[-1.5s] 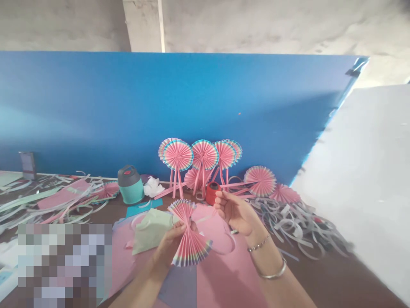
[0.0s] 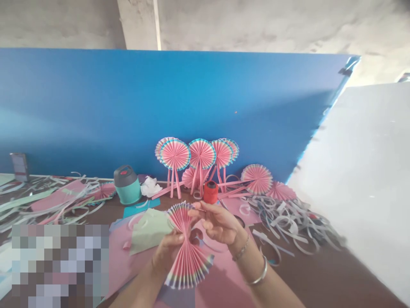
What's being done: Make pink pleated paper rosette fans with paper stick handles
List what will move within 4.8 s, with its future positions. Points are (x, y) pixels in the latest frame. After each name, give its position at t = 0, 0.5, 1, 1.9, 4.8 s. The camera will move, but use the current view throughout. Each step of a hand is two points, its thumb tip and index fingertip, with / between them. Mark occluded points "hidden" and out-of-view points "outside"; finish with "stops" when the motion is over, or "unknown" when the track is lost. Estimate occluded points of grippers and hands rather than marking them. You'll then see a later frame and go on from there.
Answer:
pink pleated paper fan with rainbow edges: (186, 239) (183, 230) (182, 230) (187, 228) (189, 227)
left hand: (184, 236)/(194, 220) (182, 230)/(184, 233) (180, 228)/(179, 234) (187, 228)/(188, 232) (187, 228)/(191, 235)
right hand: (201, 202)/(198, 206) (217, 195)/(213, 197) (227, 202)/(235, 217) (203, 223)/(205, 232) (210, 260)/(203, 248)

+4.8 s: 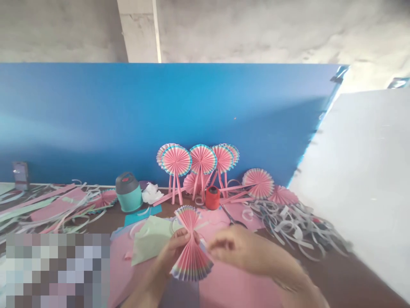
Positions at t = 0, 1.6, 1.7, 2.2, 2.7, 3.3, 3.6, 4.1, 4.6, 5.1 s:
pink pleated paper fan with rainbow edges: (192, 235) (199, 232) (201, 234) (210, 249) (194, 231) (193, 231) (192, 230) (187, 229) (206, 242) (212, 252)
left hand: (190, 236)/(193, 243) (192, 237)/(197, 228) (194, 238)/(199, 230) (204, 248)/(207, 243) (198, 228)/(195, 224) (196, 228)/(195, 223) (195, 226)/(192, 224) (192, 225)/(190, 222) (199, 244)/(208, 230) (205, 255)/(210, 230)
right hand: (214, 270)/(206, 257) (213, 237)/(213, 248) (213, 235)/(212, 246) (219, 223)/(217, 225) (211, 231)/(211, 226) (196, 232)/(199, 232) (200, 231)/(200, 229) (216, 231)/(217, 240) unknown

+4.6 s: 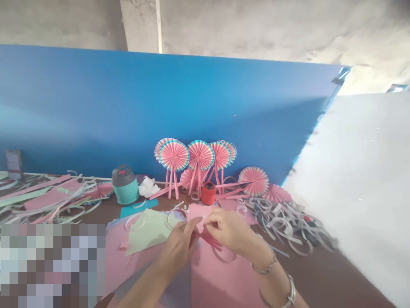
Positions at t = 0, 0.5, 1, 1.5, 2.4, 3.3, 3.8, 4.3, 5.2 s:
pink pleated paper fan with rainbow edges: (201, 234) (206, 244) (206, 243) (206, 243) (184, 218) (191, 219) (204, 236) (205, 235) (190, 218)
left hand: (194, 236)/(202, 224) (199, 246)/(205, 223) (200, 246)/(204, 214) (202, 247)/(206, 218) (188, 217)/(188, 212) (187, 224)/(195, 221) (197, 238)/(202, 213) (200, 238)/(204, 224) (186, 223)/(189, 225)

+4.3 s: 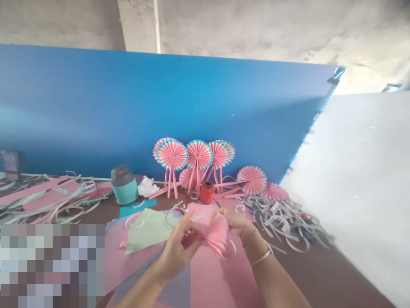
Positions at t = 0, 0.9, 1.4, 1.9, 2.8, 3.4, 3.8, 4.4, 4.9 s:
pink pleated paper fan with rainbow edges: (204, 234) (189, 217) (202, 234) (202, 233) (190, 217) (196, 222) stops
left hand: (199, 237)/(202, 223) (185, 222)/(188, 224) (196, 235)/(201, 239) (197, 233)/(199, 237) (187, 224)/(188, 224) (192, 232)/(198, 226) unknown
right hand: (208, 222)/(211, 228) (204, 224)/(205, 234) (205, 220)/(203, 227) (207, 225)/(210, 229) (200, 225)/(197, 233) (206, 223)/(204, 231) (207, 221)/(206, 229) (208, 221)/(207, 230) (202, 229)/(200, 236)

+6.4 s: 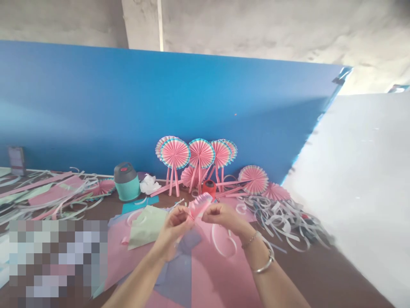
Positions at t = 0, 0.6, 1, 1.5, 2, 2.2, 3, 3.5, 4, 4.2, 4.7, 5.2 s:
pink pleated paper fan with rainbow edges: (192, 217) (182, 207) (197, 224) (195, 224) (173, 204) (178, 208) (171, 205) (174, 206) (180, 207) (180, 207) (177, 206) (189, 213)
red thread spool: (209, 190) (209, 190) (209, 190) (209, 190) (209, 190) (209, 190) (209, 190) (206, 199) (210, 192) stops
left hand: (194, 220)/(191, 219) (181, 213)/(181, 211) (191, 223)/(196, 227) (193, 225)/(191, 228) (176, 207)/(171, 207) (182, 210)/(179, 209) (175, 208)/(170, 206) (179, 209)/(173, 208) (184, 211)/(180, 211) (184, 211)/(181, 211) (178, 209)/(176, 210) (184, 219)/(190, 220)
right hand: (204, 219)/(207, 223) (201, 216)/(199, 225) (204, 212)/(201, 219) (211, 209)/(210, 212) (217, 195)/(214, 195) (222, 189)/(218, 189) (241, 189)/(237, 180) (206, 202)/(209, 188) (200, 208)/(192, 194) (195, 213)/(187, 207) (196, 216)/(199, 229) (197, 211)/(196, 223)

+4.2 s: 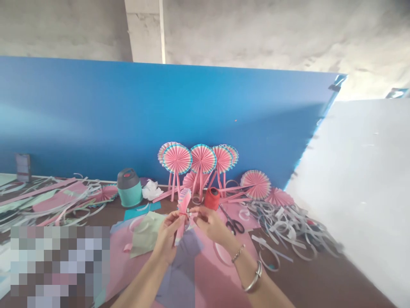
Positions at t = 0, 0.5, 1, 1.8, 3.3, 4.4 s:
pink pleated paper fan with rainbow edges: (183, 213) (179, 212) (191, 219) (186, 219) (199, 230) (180, 214)
left hand: (186, 217)/(183, 218) (180, 216)/(178, 216) (186, 225)/(192, 226) (190, 221)/(187, 224) (192, 231)/(200, 236) (186, 217)/(182, 215)
right hand: (197, 220)/(189, 213) (199, 222)/(201, 236) (199, 218)/(198, 229) (207, 219)/(211, 222) (208, 215)/(205, 221) (204, 210)/(204, 209)

